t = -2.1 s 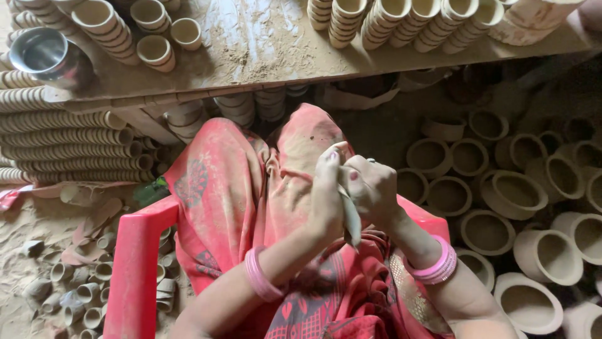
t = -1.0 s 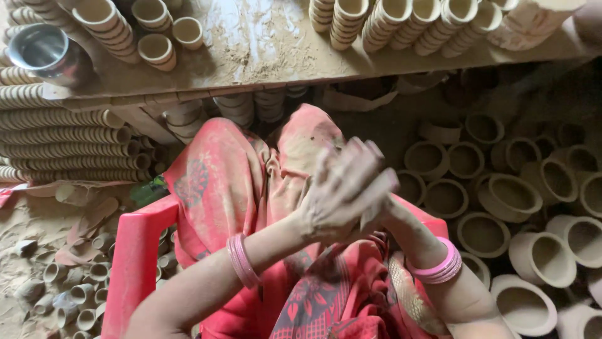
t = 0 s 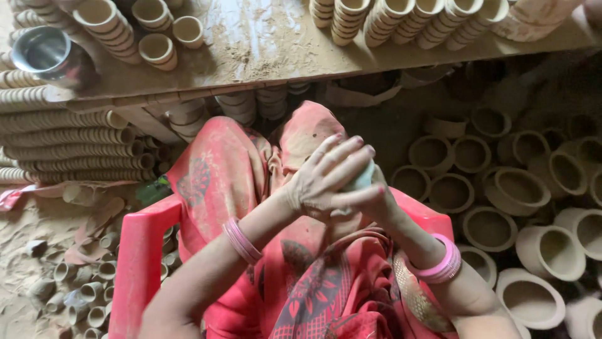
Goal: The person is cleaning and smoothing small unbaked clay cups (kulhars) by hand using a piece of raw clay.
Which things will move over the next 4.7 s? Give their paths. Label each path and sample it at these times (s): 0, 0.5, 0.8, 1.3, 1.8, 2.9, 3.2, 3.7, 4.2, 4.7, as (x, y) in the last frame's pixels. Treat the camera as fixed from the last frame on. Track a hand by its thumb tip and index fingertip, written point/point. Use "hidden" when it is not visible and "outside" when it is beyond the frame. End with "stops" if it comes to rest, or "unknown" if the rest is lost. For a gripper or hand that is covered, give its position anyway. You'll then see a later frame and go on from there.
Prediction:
small unbaked clay cup: (375, 179) (365, 179) (360, 180) (350, 180) hidden (343, 193) (345, 188) (349, 180) (361, 172) (372, 164)
flat grey clay-coated smoothing piece: (361, 179) (347, 223) (361, 193) (348, 221) (349, 223) (322, 213) (353, 245) (328, 198) (346, 219) (322, 174)
left hand: (358, 209)/(379, 186) (351, 164)/(344, 121) (358, 223)/(378, 199) (337, 155)/(340, 131) (354, 171)/(366, 139) (330, 159)/(343, 144) (382, 214)/(397, 189) (346, 142)/(361, 128) (354, 145)/(360, 120) (315, 136)/(328, 134)
right hand: (355, 167)/(347, 166) (346, 173)/(340, 163) (346, 176)/(345, 171) (352, 175)/(343, 169) (354, 181)/(353, 175) (342, 183)/(349, 182) (349, 185)/(344, 173) (354, 174)/(355, 163) (352, 175)/(351, 163) (347, 179)/(371, 147)

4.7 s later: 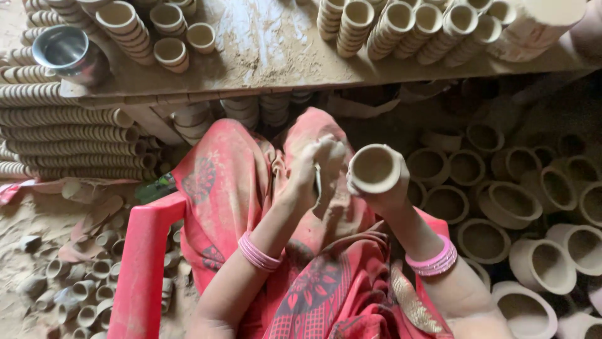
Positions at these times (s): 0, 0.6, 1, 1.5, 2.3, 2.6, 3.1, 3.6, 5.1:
small unbaked clay cup: (374, 169) (364, 166) (364, 169) (362, 174) (368, 153) (367, 172) (365, 174) (360, 171) (348, 176)
flat grey clay-coated smoothing piece: (325, 179) (338, 191) (350, 183) (301, 152) (303, 172) (305, 167) (338, 218) (341, 212) (288, 160)
left hand: (319, 142)/(333, 141) (339, 174)/(350, 147) (355, 205)/(372, 186) (349, 194)/(370, 176) (298, 159)/(303, 132) (353, 193)/(369, 177) (364, 198)/(373, 191) (353, 195)/(361, 187) (330, 195)/(341, 188)
right hand: (350, 182)/(374, 153) (376, 153)/(355, 153) (366, 165)/(371, 154) (373, 150)/(356, 158) (398, 131)/(354, 139) (371, 145)/(344, 164) (376, 166)/(352, 163) (370, 157)/(349, 155) (358, 157)/(344, 176)

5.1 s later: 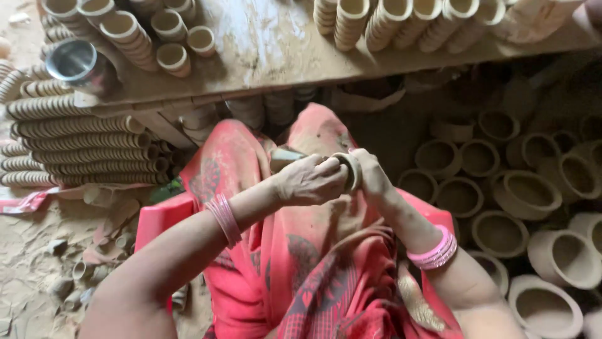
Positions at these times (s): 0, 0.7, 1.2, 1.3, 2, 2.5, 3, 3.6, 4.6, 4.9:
small unbaked clay cup: (349, 172) (346, 174) (347, 175) (356, 173) (345, 172) (347, 181) (353, 182) (357, 174) (375, 135) (364, 144)
flat grey clay-coated smoothing piece: (288, 158) (286, 193) (283, 165) (285, 161) (327, 217) (284, 185) (331, 187) (293, 168) (275, 153) (327, 156)
left hand: (332, 192)/(342, 184) (339, 194)/(344, 190) (334, 191)/(345, 180) (337, 184)/(348, 171) (349, 190)/(349, 181) (334, 204)/(343, 196) (353, 202)/(358, 196) (349, 191)/(358, 180) (258, 138)/(269, 121) (320, 137)/(339, 123)
right hand: (358, 152)/(345, 173) (351, 164)/(343, 168) (356, 153)/(339, 166) (356, 151)/(338, 165) (354, 158)/(340, 164) (347, 155)/(338, 165) (355, 158)/(347, 168) (362, 156)/(348, 159) (389, 130)/(379, 121) (351, 151)/(359, 136)

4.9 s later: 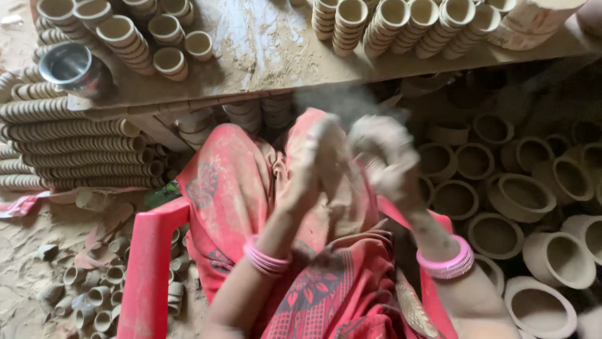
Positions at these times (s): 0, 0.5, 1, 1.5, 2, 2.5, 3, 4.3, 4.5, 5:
small unbaked clay cup: (369, 143) (386, 127) (351, 150) (369, 165) (368, 171) (369, 170) (372, 163) (384, 157) (379, 155) (369, 153)
flat grey clay-coated smoothing piece: (331, 155) (286, 135) (315, 152) (287, 150) (320, 170) (315, 179) (322, 177) (343, 163) stops
left hand: (324, 136)/(343, 122) (308, 136)/(325, 126) (297, 141)/(308, 121) (266, 145)/(278, 128) (359, 204)/(375, 179) (360, 203)/(379, 178) (362, 204)/(380, 176) (292, 191)/(287, 169) (284, 188)/(281, 164) (237, 210)/(241, 189)
right hand: (356, 150)/(365, 135) (388, 130)/(411, 112) (353, 155)/(357, 136) (387, 137)/(354, 154) (375, 150)/(352, 157) (354, 172)/(353, 162) (358, 162)/(356, 155) (364, 164)/(382, 144) (361, 165)/(377, 146) (387, 137)/(374, 140)

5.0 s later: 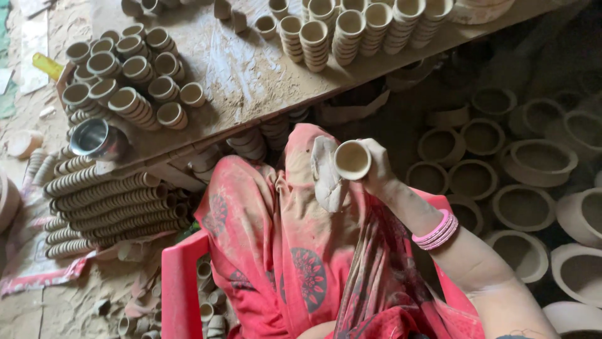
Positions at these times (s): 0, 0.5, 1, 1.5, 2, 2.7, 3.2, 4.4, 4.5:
small unbaked clay cup: (353, 159) (349, 159) (346, 163) (346, 167) (353, 170) (344, 173) (348, 167) (346, 174) (347, 177)
flat grey clay-coated smoothing piece: (326, 174) (326, 174) (326, 174) (305, 174) (294, 172) (300, 179) (335, 203) (285, 175) (304, 174)
left hand: (235, 236)/(235, 216) (230, 179)/(238, 148) (179, 147)/(193, 104) (301, 165)/(303, 155) (337, 195)/(346, 171) (337, 201)/(349, 188) (344, 193)/(357, 183) (288, 187)/(292, 171) (321, 189)/(334, 175)
right hand: (365, 141)/(355, 146) (361, 141)/(353, 148) (336, 166)/(342, 152) (332, 169)/(341, 154) (350, 155)/(338, 158) (349, 153)/(335, 163) (360, 149)/(339, 158) (329, 182)/(333, 166) (328, 185)/(333, 166)

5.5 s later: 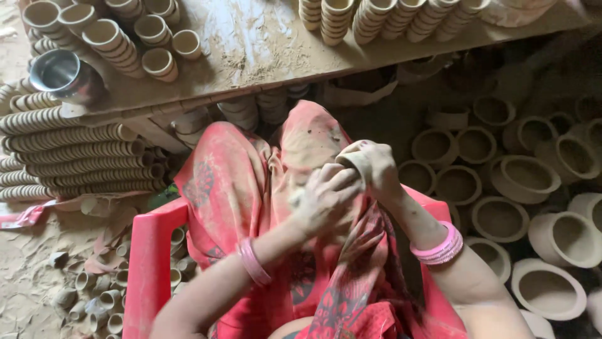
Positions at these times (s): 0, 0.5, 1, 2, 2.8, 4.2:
small unbaked clay cup: (356, 167) (348, 161) (347, 156) (338, 162) (342, 152) (330, 149)
flat grey clay-coated smoothing piece: (299, 196) (296, 197) (289, 180) (281, 180) (342, 220) (330, 207)
left hand: (345, 187)/(359, 176) (345, 193)/(353, 179) (341, 183)/(356, 173) (333, 191)/(341, 187) (345, 175)/(350, 167) (339, 172)/(343, 161)
right hand: (357, 136)/(342, 145) (355, 150)/(337, 154) (350, 150)/(340, 150) (341, 154)/(339, 155) (348, 139)/(327, 135) (337, 141)/(324, 141)

